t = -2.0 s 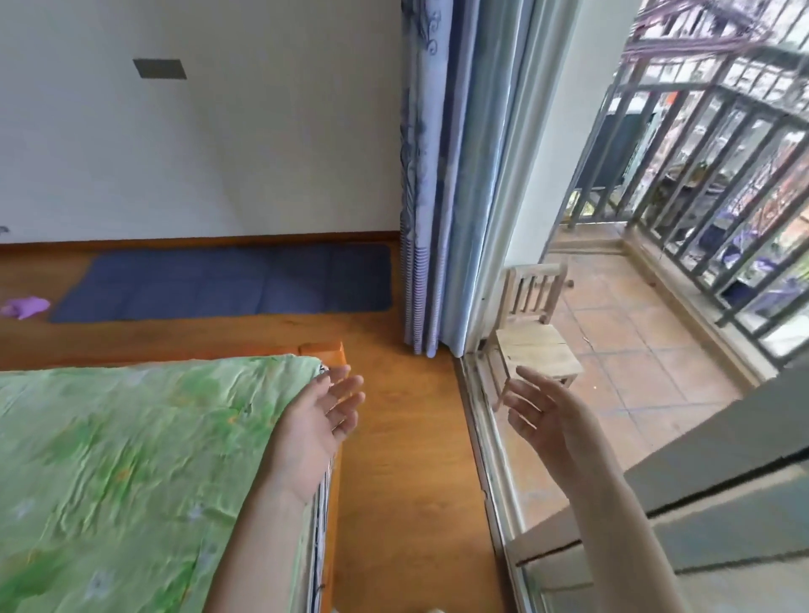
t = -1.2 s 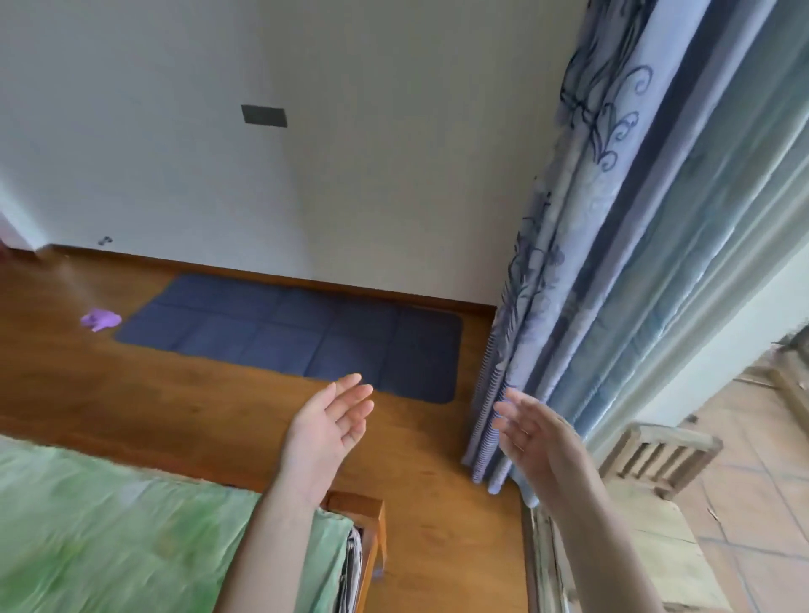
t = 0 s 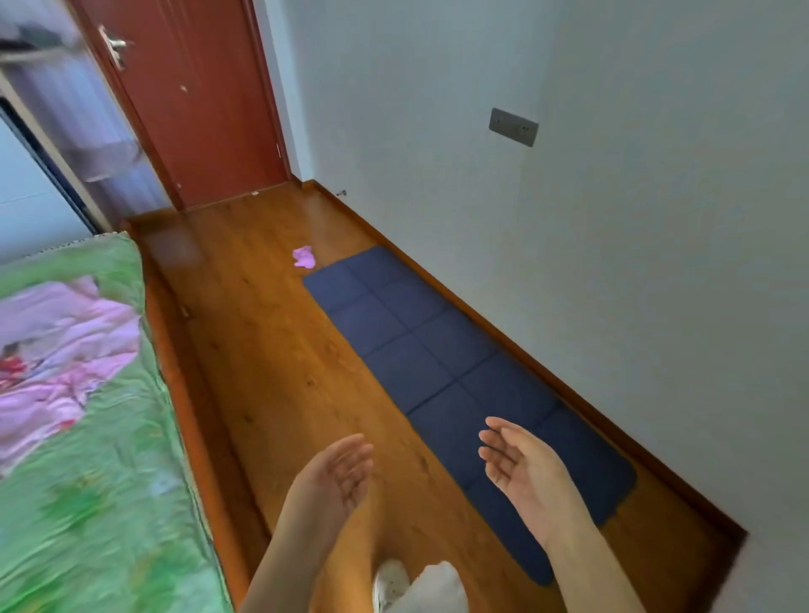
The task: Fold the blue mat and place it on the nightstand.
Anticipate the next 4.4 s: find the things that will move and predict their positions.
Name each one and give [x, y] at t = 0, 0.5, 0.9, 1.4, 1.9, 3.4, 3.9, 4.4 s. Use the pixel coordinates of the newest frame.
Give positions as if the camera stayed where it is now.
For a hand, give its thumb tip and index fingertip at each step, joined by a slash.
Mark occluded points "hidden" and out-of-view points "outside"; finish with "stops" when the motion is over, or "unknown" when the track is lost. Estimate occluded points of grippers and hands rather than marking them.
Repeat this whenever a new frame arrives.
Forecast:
left hand: [341, 447]/[365, 439] [286, 275]/[304, 268] [256, 242]/[272, 238] [277, 162]/[288, 161] [287, 153]/[296, 152] [314, 193]/[318, 195] [331, 210]/[333, 211] [327, 248]/[328, 251]
right hand: [500, 428]/[483, 422] [411, 268]/[400, 265] [381, 229]/[371, 226] [361, 147]/[355, 144] [357, 154]/[351, 150] [357, 193]/[356, 191] [358, 217]/[358, 217] [344, 264]/[344, 263]

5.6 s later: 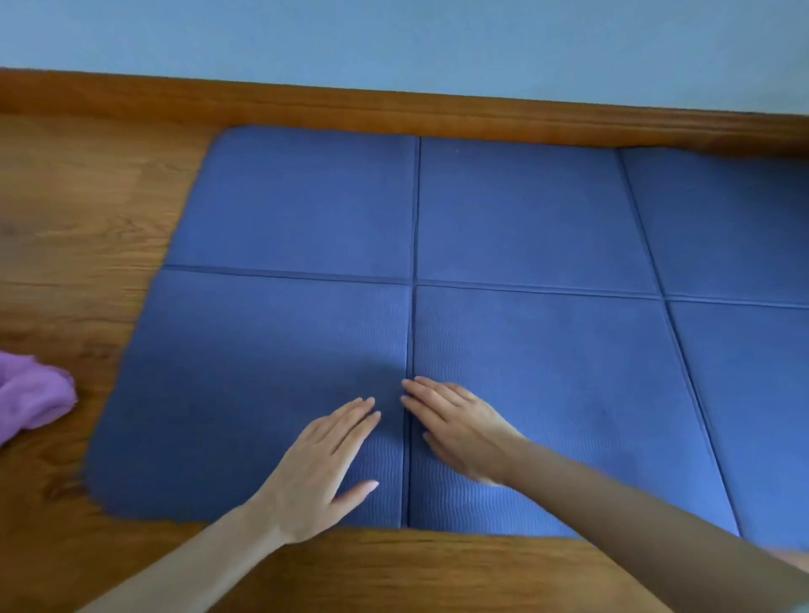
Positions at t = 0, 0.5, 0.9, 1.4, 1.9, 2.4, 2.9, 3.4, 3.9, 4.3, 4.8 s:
blue and green foldable mat: [480, 322] [480, 322] [545, 344] [689, 418] [723, 411] [721, 331] [794, 344] [582, 358] [521, 329] [466, 243] [455, 241]
left hand: [381, 474]/[382, 413] [391, 548]/[396, 452] [368, 546]/[405, 466] [294, 552]/[388, 488] [238, 591]/[335, 484] [230, 434]/[309, 390] [138, 385]/[251, 358] [174, 404]/[233, 362] [70, 305]/[176, 273] [142, 135]/[229, 90] [295, 145]/[278, 46]
right hand: [426, 443]/[411, 401] [451, 546]/[450, 457] [461, 543]/[454, 465] [606, 560]/[569, 534] [623, 536]/[573, 489] [657, 437]/[612, 414] [740, 450]/[625, 430] [716, 375]/[605, 323] [687, 243]/[612, 232] [623, 91]/[561, 61] [544, 121]/[505, 74]

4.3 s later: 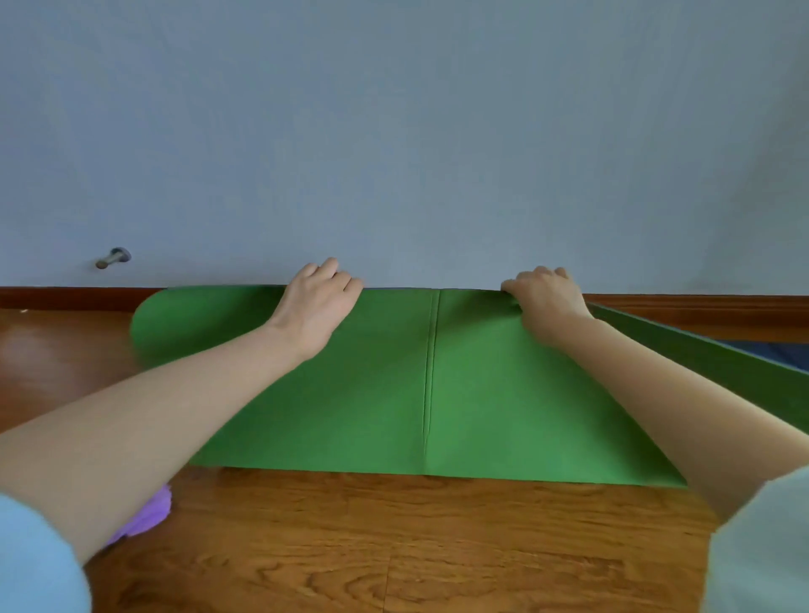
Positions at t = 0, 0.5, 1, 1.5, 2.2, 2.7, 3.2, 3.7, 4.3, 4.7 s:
blue and green foldable mat: [468, 386] [466, 386] [463, 383] [466, 385] [465, 399] [475, 395] [507, 398] [519, 396] [509, 393] [488, 404]
left hand: [290, 324]/[332, 304] [358, 326]/[355, 278] [421, 402]/[410, 370] [411, 428]/[410, 410] [422, 512]/[422, 451] [413, 482]/[418, 449] [459, 508]/[447, 427] [425, 472]/[452, 421] [410, 446]/[447, 405] [357, 503]/[370, 444]
right hand: [539, 295]/[505, 281] [509, 309]/[482, 285] [517, 332]/[493, 297] [497, 422]/[465, 391] [473, 419]/[468, 400] [473, 435]/[472, 407] [582, 483]/[557, 423] [588, 482]/[533, 431] [627, 473]/[584, 422] [569, 484]/[555, 437]

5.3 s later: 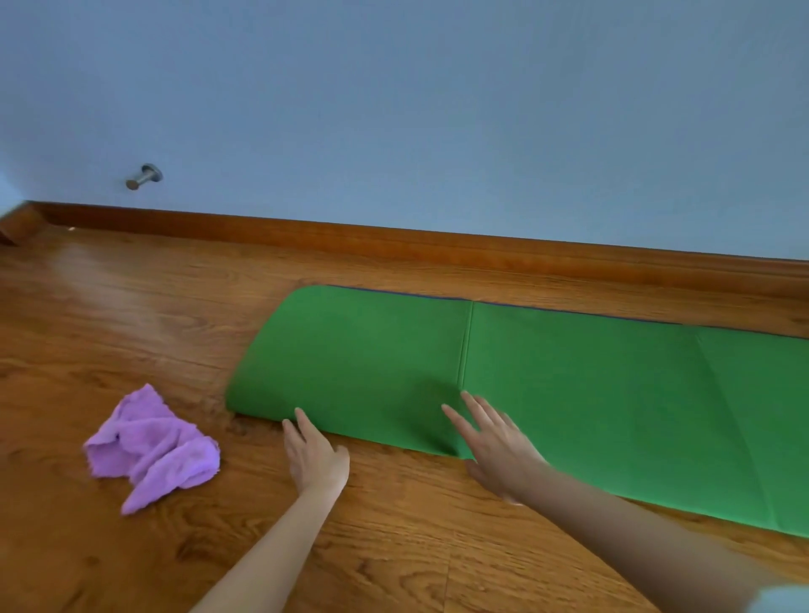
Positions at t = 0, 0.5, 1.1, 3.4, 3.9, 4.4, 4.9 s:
blue and green foldable mat: [544, 392] [520, 392] [548, 370] outside [636, 367] [693, 403] [772, 404]
left hand: [337, 444]/[290, 409] [350, 439]/[312, 389] [319, 374]/[320, 336] [332, 69]/[284, 13] unknown
right hand: [463, 451]/[443, 393] [462, 442]/[453, 388] [487, 441]/[481, 376] [627, 279]/[650, 214] [379, 272]/[398, 213] [519, 238]/[534, 200] [771, 354]/[784, 331]

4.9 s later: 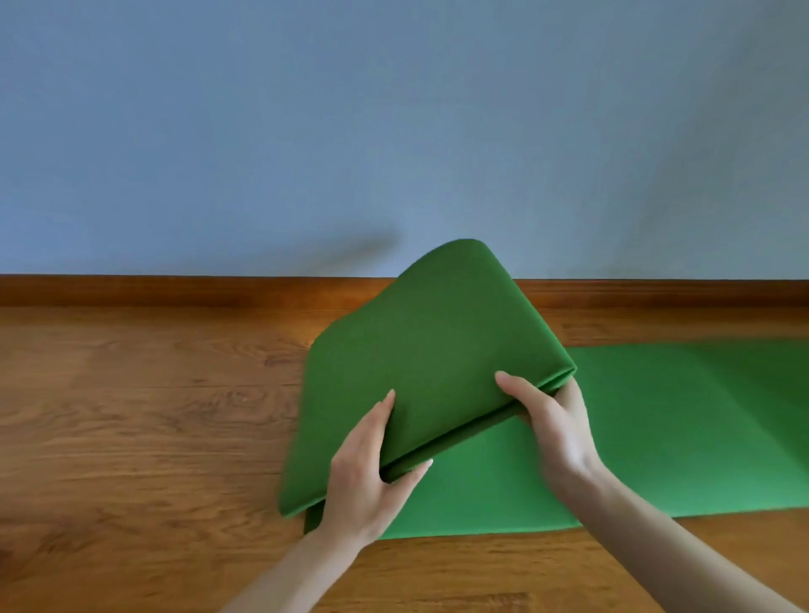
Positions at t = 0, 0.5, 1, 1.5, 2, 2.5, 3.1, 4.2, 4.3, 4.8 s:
blue and green foldable mat: [518, 411] [538, 423] [539, 428] [523, 430] [543, 427] [522, 428] [522, 430] [507, 440] [511, 441] [528, 428]
left hand: [430, 454]/[393, 389] [461, 507]/[457, 478] [377, 430]/[355, 414] [376, 445]/[356, 424] [370, 441]/[348, 409] [341, 386]/[329, 392] [329, 424]/[322, 382] [371, 399]/[345, 370] [372, 402]/[348, 371] [547, 542]/[500, 490]
right hand: [488, 379]/[504, 355] [560, 464]/[563, 429] [502, 432]/[514, 399] [494, 440]/[507, 419] [506, 437]/[510, 403] [507, 433]/[516, 402] [485, 426]/[491, 397] [472, 390]/[483, 362] [472, 394]/[485, 365] [522, 454]/[506, 419]

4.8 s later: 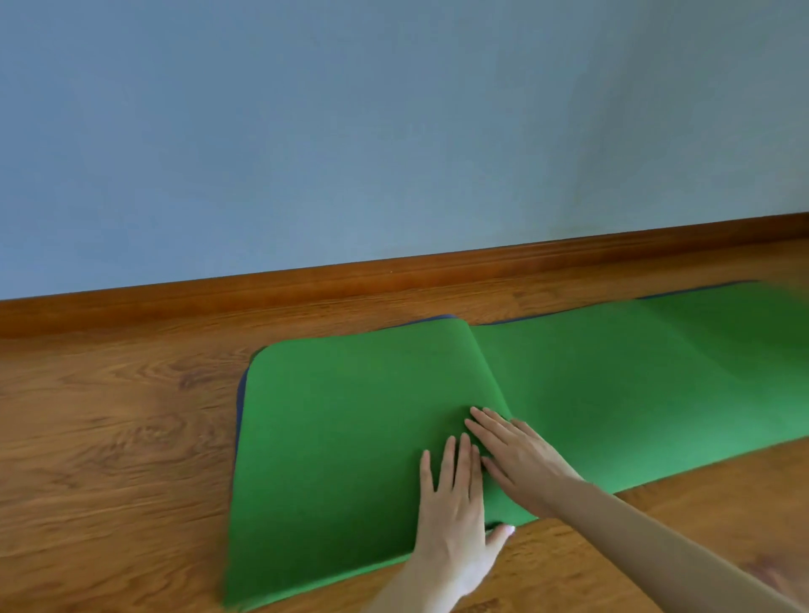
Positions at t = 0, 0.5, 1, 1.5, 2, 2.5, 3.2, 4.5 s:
blue and green foldable mat: [487, 417] [499, 412] [501, 410] [499, 410] [486, 366] [407, 295] [433, 326] [451, 361]
left hand: [516, 541]/[464, 487] [525, 521]/[506, 436] [506, 529]/[521, 446] [528, 579]/[509, 458] [492, 429]/[474, 337] [407, 302]/[340, 205] [433, 315]/[291, 214] [535, 405]/[502, 297]
right hand: [480, 451]/[464, 409] [583, 509]/[562, 448] [577, 490]/[548, 434] [620, 531]/[584, 449] [580, 378]/[568, 346] [483, 227]/[459, 189] [322, 402]/[417, 272] [482, 265]/[482, 276]

